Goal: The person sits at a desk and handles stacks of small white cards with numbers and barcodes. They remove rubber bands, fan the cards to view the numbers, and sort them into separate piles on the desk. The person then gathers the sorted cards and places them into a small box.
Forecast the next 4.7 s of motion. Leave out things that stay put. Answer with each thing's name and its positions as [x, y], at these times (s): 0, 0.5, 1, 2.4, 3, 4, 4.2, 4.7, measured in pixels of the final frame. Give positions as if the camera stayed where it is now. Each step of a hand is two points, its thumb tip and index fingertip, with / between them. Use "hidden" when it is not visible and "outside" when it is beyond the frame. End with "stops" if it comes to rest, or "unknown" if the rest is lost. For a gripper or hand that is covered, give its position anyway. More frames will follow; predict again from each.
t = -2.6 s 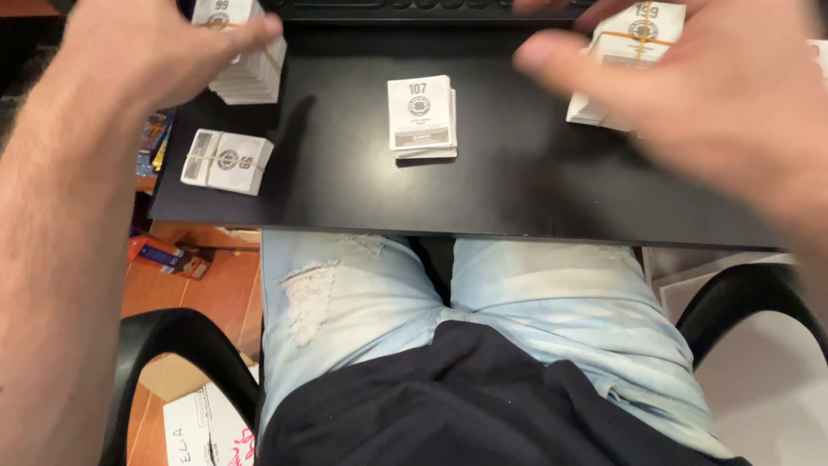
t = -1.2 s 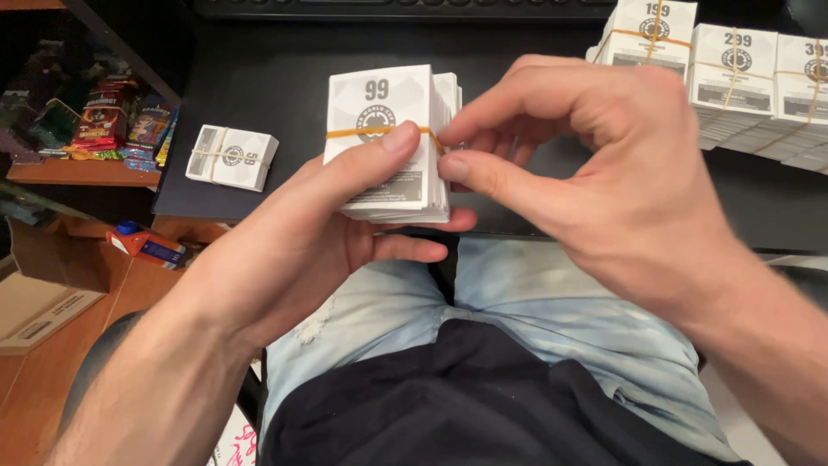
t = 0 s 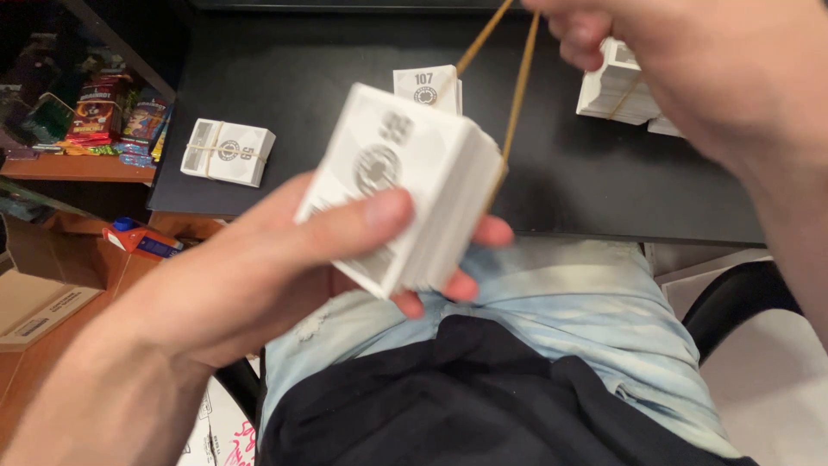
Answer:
thick stack of white numbered cards: [399, 188] [312, 131] [284, 126] [296, 125] [296, 106] [414, 186] [442, 222] [368, 193]
small pile of white numbered cards: [427, 88] [427, 88] [427, 88] [427, 88] [427, 88] [427, 88] [427, 88] [483, 115]
left hand: [404, 209]/[481, 189] [314, 117]/[394, 125] [281, 111]/[351, 105] [341, 134]/[335, 149] [285, 128]/[282, 91] [371, 112]/[472, 111] [438, 167]/[510, 183] [358, 152]/[407, 148]

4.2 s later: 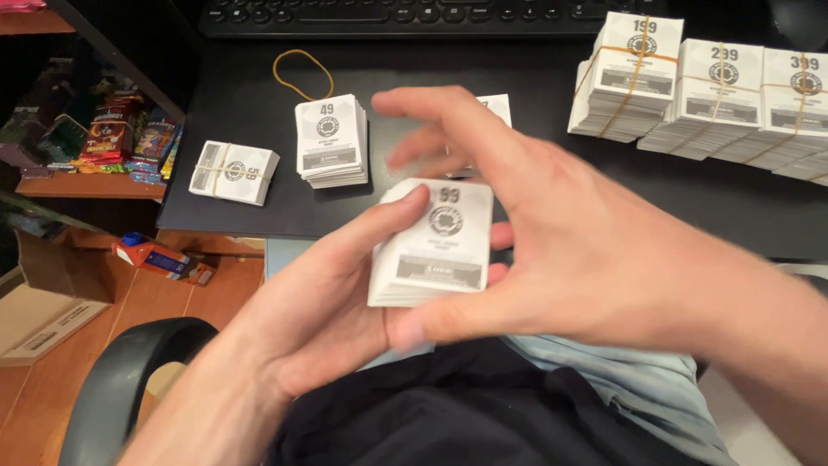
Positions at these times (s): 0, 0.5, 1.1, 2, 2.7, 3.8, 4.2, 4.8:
thick stack of white numbered cards: [433, 243] [364, 215] [374, 213] [375, 183] [363, 209] [354, 198] [358, 197] [352, 203]
small pile of white numbered cards: [489, 114] [473, 140] [463, 119] stops
fanned white cards topped with 99: hidden hidden hidden [513, 162] [520, 127] [482, 182] [488, 177] [506, 172]
left hand: [427, 193]/[498, 205] [354, 179]/[402, 172] [380, 196]/[395, 162] [402, 164]/[411, 136] [391, 197]/[387, 150] [370, 174]/[357, 116] [382, 183]/[359, 110] [388, 190]/[379, 137]
right hand: [399, 343]/[367, 120] [457, 179]/[443, 76] [457, 207]/[445, 90] [503, 170]/[485, 156] [504, 132]/[495, 121] [465, 183]/[435, 166] [476, 169]/[441, 156] [498, 179]/[468, 172]

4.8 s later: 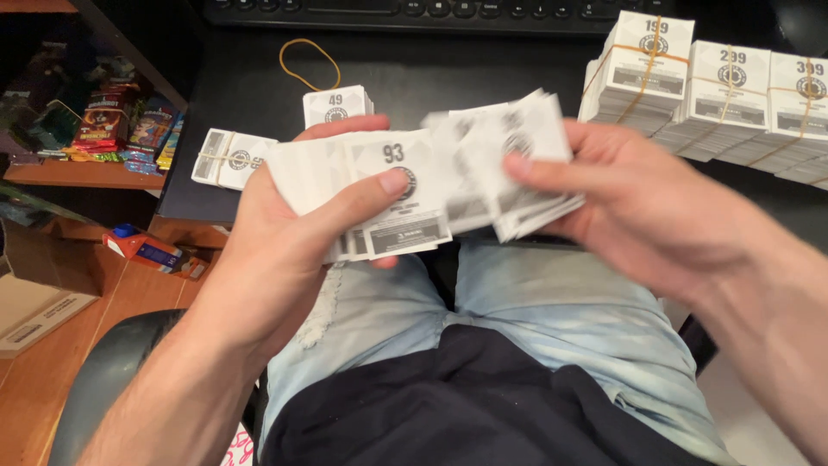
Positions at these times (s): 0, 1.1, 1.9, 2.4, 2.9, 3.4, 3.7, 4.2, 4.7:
thick stack of white numbered cards: [365, 192] [351, 172] [364, 175] [361, 172] [365, 180] [375, 182] [369, 181] [370, 169] [353, 170]
fanned white cards topped with 99: [517, 166] [495, 171] [494, 178] [502, 188] [560, 143] [543, 121] [507, 188] [513, 184] [499, 194]
left hand: [403, 178]/[392, 127] [406, 169]/[371, 98] [376, 150]/[366, 98] [399, 164]/[368, 96] [390, 169]/[360, 121] [400, 167]/[381, 125] [403, 162]/[390, 83] [385, 144]/[362, 74] [410, 156]/[378, 88]
right hand: [510, 172]/[479, 166] [471, 164]/[432, 142] [478, 170]/[446, 143] [482, 180]/[448, 159] [542, 140]/[533, 118] [545, 118]/[516, 82] [489, 179]/[453, 156] [499, 180]/[467, 158] [475, 192]/[449, 162]

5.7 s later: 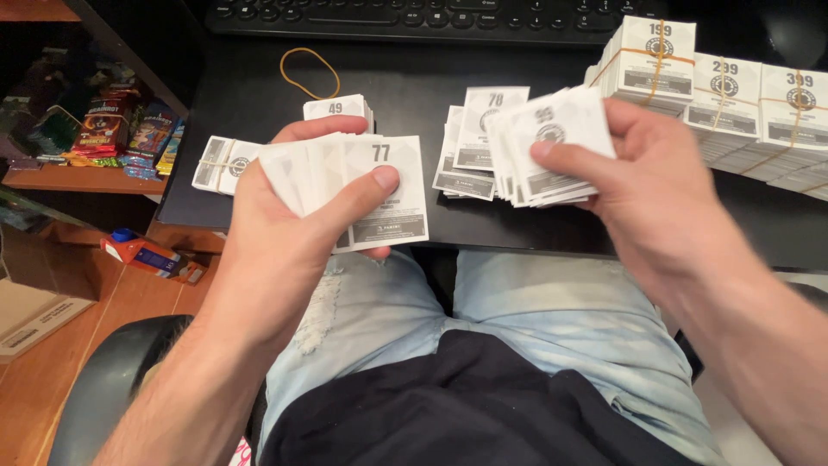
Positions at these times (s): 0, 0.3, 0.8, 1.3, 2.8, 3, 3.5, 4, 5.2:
thick stack of white numbered cards: [352, 189] [364, 191] [361, 184] [347, 165] [400, 140] [421, 197] [383, 179] [380, 177] [371, 171]
fanned white cards topped with 99: [554, 146] [552, 153] [516, 183] [511, 197] [583, 162] [557, 178] [517, 205] [540, 177] [511, 179]
left hand: [392, 174]/[374, 129] [386, 170]/[381, 136] [364, 148]/[411, 134] [415, 162]/[391, 128] [474, 134]/[442, 119] [422, 163]/[465, 148] [450, 173]/[444, 121] [420, 160]/[418, 116] [423, 158]/[413, 110]
right hand: [528, 152]/[530, 121] [536, 157]/[532, 130] [509, 180]/[474, 141] [499, 199]/[466, 167] [590, 160]/[567, 126] [555, 172]/[521, 133] [506, 204]/[463, 160] [529, 184]/[499, 151] [491, 183]/[464, 163]

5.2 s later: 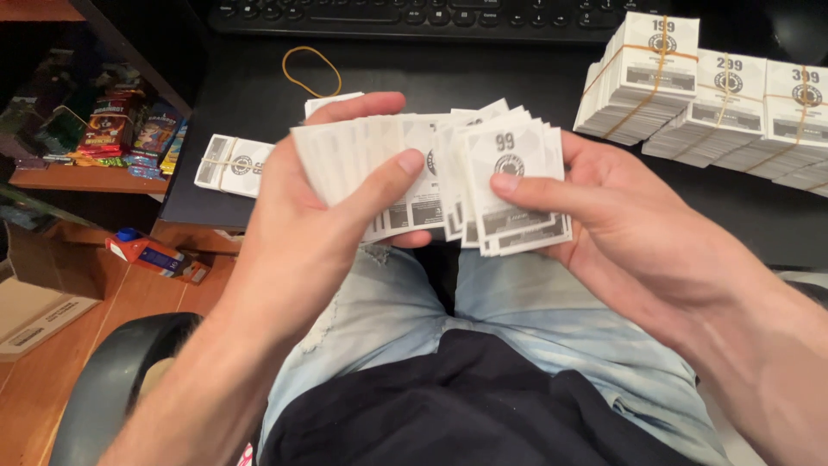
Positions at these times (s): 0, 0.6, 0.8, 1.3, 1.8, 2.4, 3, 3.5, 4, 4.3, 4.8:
thick stack of white numbered cards: [369, 171] [358, 165] [350, 165] [361, 172] [353, 164] [355, 172] [354, 181] [366, 194] [369, 181] [369, 179] [356, 179]
fanned white cards topped with 99: [510, 179] [521, 169] [515, 163] [504, 155] [511, 170] [509, 189] [500, 195] [533, 142] [504, 205] [515, 191] [503, 203]
left hand: [421, 157]/[411, 109] [405, 147]/[382, 103] [394, 142]/[382, 92] [389, 154]/[380, 116] [406, 157]/[393, 85] [388, 147]/[390, 97] [409, 171]/[392, 105] [379, 171]/[394, 156] [405, 162]/[368, 106] [404, 162]/[372, 100] [412, 163]/[367, 100]
right hand: [489, 182]/[462, 162] [508, 163]/[470, 143] [499, 170]/[489, 143] [492, 163]/[456, 131] [506, 169]/[480, 159] [494, 183]/[457, 167] [476, 194]/[451, 163] [504, 150]/[511, 122] [486, 200]/[457, 170] [500, 184]/[477, 162] [492, 204]/[470, 178]

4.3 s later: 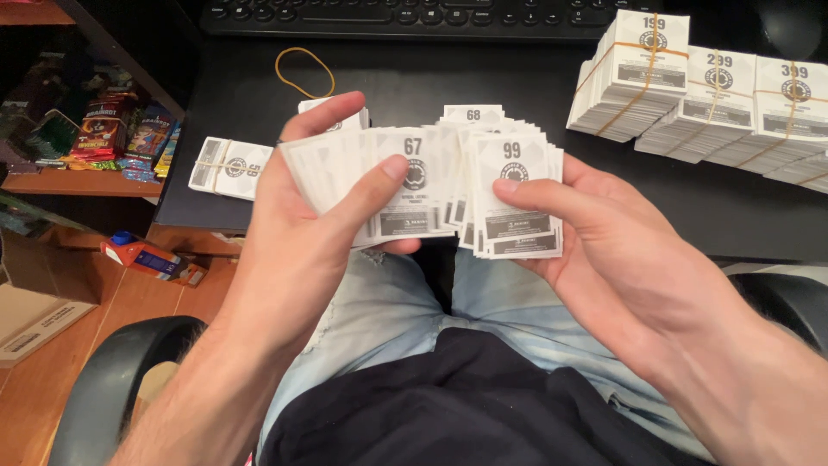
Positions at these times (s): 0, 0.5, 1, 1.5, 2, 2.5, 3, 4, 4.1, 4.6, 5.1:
thick stack of white numbered cards: [365, 181] [352, 182] [371, 192] [358, 200] [361, 187] [372, 189] [367, 177] [359, 180] [361, 175] [353, 169] [336, 159]
fanned white cards topped with 99: [510, 192] [498, 204] [512, 195] [557, 156] [540, 134] [502, 207] [508, 205] [540, 148] [541, 136] [496, 200] [500, 195]
left hand: [398, 164]/[367, 103] [407, 165]/[362, 103] [396, 164]/[403, 116] [396, 178]/[389, 135] [373, 161]/[387, 154] [420, 167]/[421, 129] [387, 149]/[403, 113] [365, 158]/[382, 147] [369, 154]/[379, 144] [402, 148]/[408, 117] [391, 136]/[396, 111]
right hand: [494, 185]/[472, 163] [486, 205]/[465, 179] [505, 205]/[478, 171] [551, 159]/[558, 146] [519, 143]/[529, 97] [487, 210]/[454, 190] [492, 203]/[468, 176] [511, 153]/[518, 120] [526, 134]/[521, 99] [463, 193]/[432, 164] [475, 188]/[440, 152]

